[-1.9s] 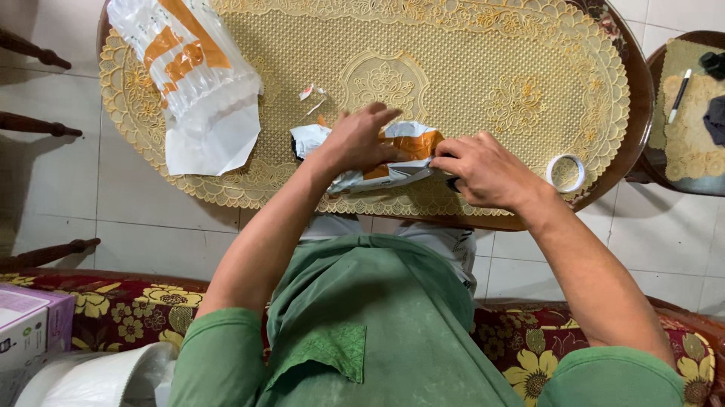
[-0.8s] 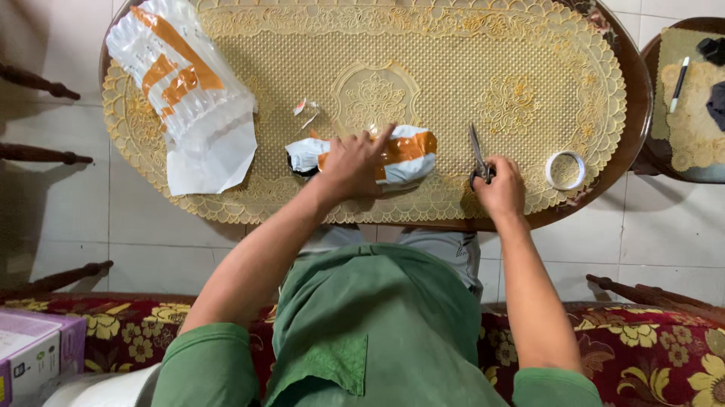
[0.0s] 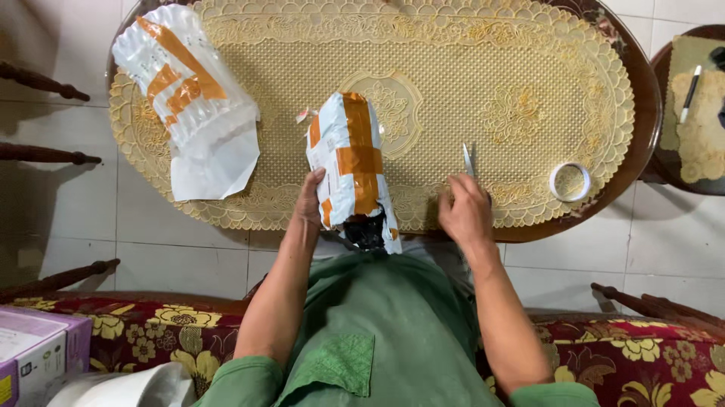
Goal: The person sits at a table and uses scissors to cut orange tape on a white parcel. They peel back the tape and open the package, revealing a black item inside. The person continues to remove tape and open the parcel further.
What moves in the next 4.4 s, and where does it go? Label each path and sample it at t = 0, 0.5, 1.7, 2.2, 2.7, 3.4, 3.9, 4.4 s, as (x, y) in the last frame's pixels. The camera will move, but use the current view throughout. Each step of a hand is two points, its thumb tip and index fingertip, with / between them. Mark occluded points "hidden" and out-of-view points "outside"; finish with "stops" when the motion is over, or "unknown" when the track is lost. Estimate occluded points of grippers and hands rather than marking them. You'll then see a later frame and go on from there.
white parcel with crossed orange tape: (352, 164) (344, 182) (328, 181) (340, 187) (351, 181) (355, 183) (356, 184) (362, 184)
left hand: (321, 172)/(341, 159) (324, 193)/(348, 174) (313, 185)/(324, 173) (283, 179)/(309, 160) (300, 183)/(309, 159) (290, 185)/(279, 169) (366, 194)/(361, 174) (365, 198)/(358, 173)
right hand: (435, 191)/(445, 176) (349, 249)/(374, 172) (391, 213)/(349, 197) (378, 215)/(353, 209) (391, 206)/(376, 195) (447, 202)/(442, 176) (401, 218)/(406, 206) (419, 162)/(413, 168)

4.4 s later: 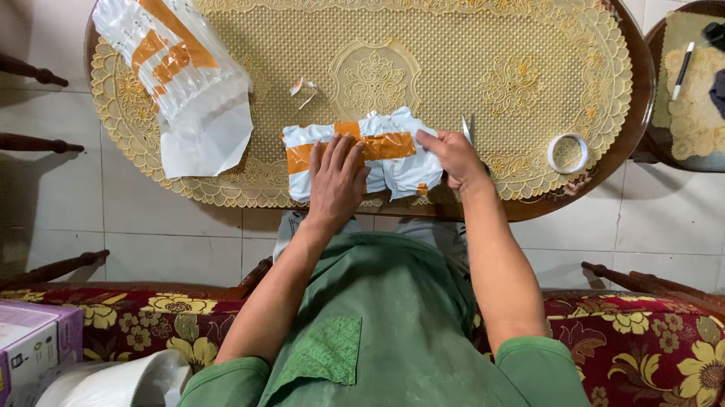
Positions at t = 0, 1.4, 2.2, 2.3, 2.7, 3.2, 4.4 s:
left hand: (365, 170)/(359, 143) (413, 159)/(410, 154) (331, 119)/(338, 126) (320, 123)/(329, 131) (379, 148)/(379, 144) (407, 174)/(402, 157) (344, 161)/(333, 134)
right hand: (421, 133)/(414, 140) (425, 135)/(418, 143) (423, 130)/(415, 142) (423, 131)/(416, 143) (445, 129)/(437, 135) (393, 144)/(390, 156) (398, 138)/(393, 147)

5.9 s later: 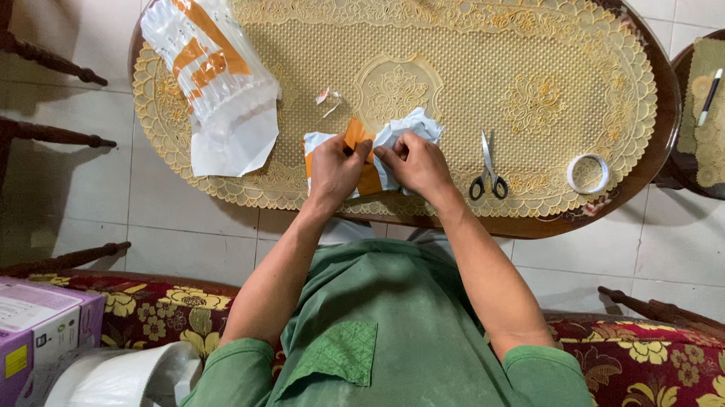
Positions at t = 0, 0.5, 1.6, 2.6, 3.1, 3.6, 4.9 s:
right hand: (374, 149)/(399, 154) (381, 164)/(391, 157) (370, 145)/(398, 152) (368, 138)/(400, 147) (370, 155)/(395, 151) (373, 157)/(397, 152) (364, 153)/(395, 148)

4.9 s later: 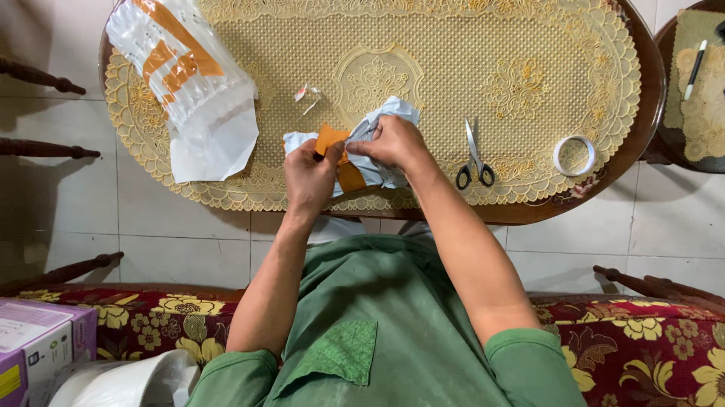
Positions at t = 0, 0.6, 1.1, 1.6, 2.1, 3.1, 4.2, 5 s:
white parcel with crossed orange tape: (350, 150) (347, 149) (347, 152) (347, 155) (342, 151) (346, 153) (350, 159) (347, 165)
left hand: (340, 142)/(336, 153) (339, 140)/(334, 153) (340, 143)/(335, 153) (351, 144)/(348, 146) (373, 150)/(372, 140) (360, 134)/(351, 86) (368, 157)/(336, 99) (382, 151)/(379, 106)
right hand: (348, 151)/(379, 145) (348, 147)/(372, 143) (348, 153)/(377, 142) (357, 144)/(370, 143) (384, 121)/(387, 130) (360, 170)/(365, 153) (375, 163)/(363, 163) (388, 151)/(394, 158)

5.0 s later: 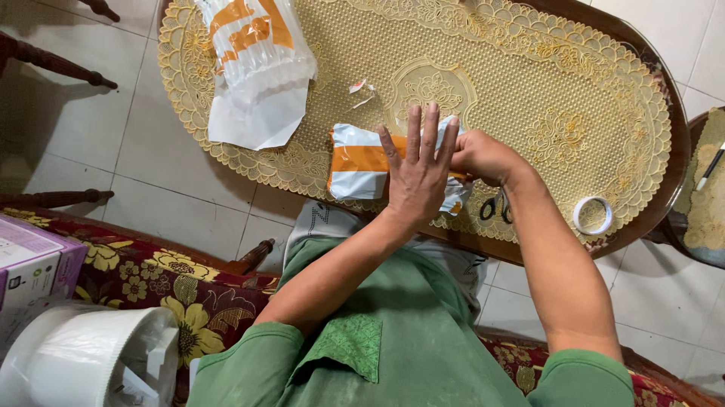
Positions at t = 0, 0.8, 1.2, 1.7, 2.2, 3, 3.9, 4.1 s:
left hand: (437, 160)/(452, 117) (352, 186)/(346, 180) (357, 150)/(339, 143) (385, 193)/(384, 184) (392, 224)/(392, 191) (398, 218)/(393, 190) (395, 226)/(390, 202) (394, 223)/(390, 201)
right hand: (437, 161)/(441, 170) (438, 158)/(441, 165) (430, 169)/(432, 176) (430, 211)/(424, 212) (418, 222)/(411, 222) (427, 211)/(418, 211) stops

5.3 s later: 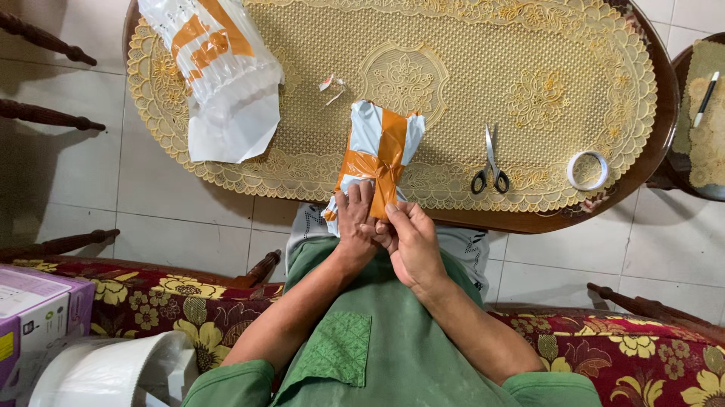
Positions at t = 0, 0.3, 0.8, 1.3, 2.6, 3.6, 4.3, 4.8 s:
black-handled scissors: (491, 164) (491, 164) (491, 164) (491, 164) (491, 164) (490, 155) (489, 164) (480, 191)
left hand: (390, 218)/(378, 193) (382, 211)/(372, 186) (385, 216)/(375, 189) (373, 201)/(366, 186) (362, 180)/(376, 190) (376, 175)/(385, 174) (371, 193)/(377, 188) (380, 184)/(376, 191)
right hand: (393, 206)/(392, 208) (396, 208)/(395, 209) (403, 206)/(400, 208) (395, 210)/(394, 211) (381, 215)/(379, 213) (476, 174)/(486, 158) (489, 188)/(496, 162) (478, 210)/(479, 197)

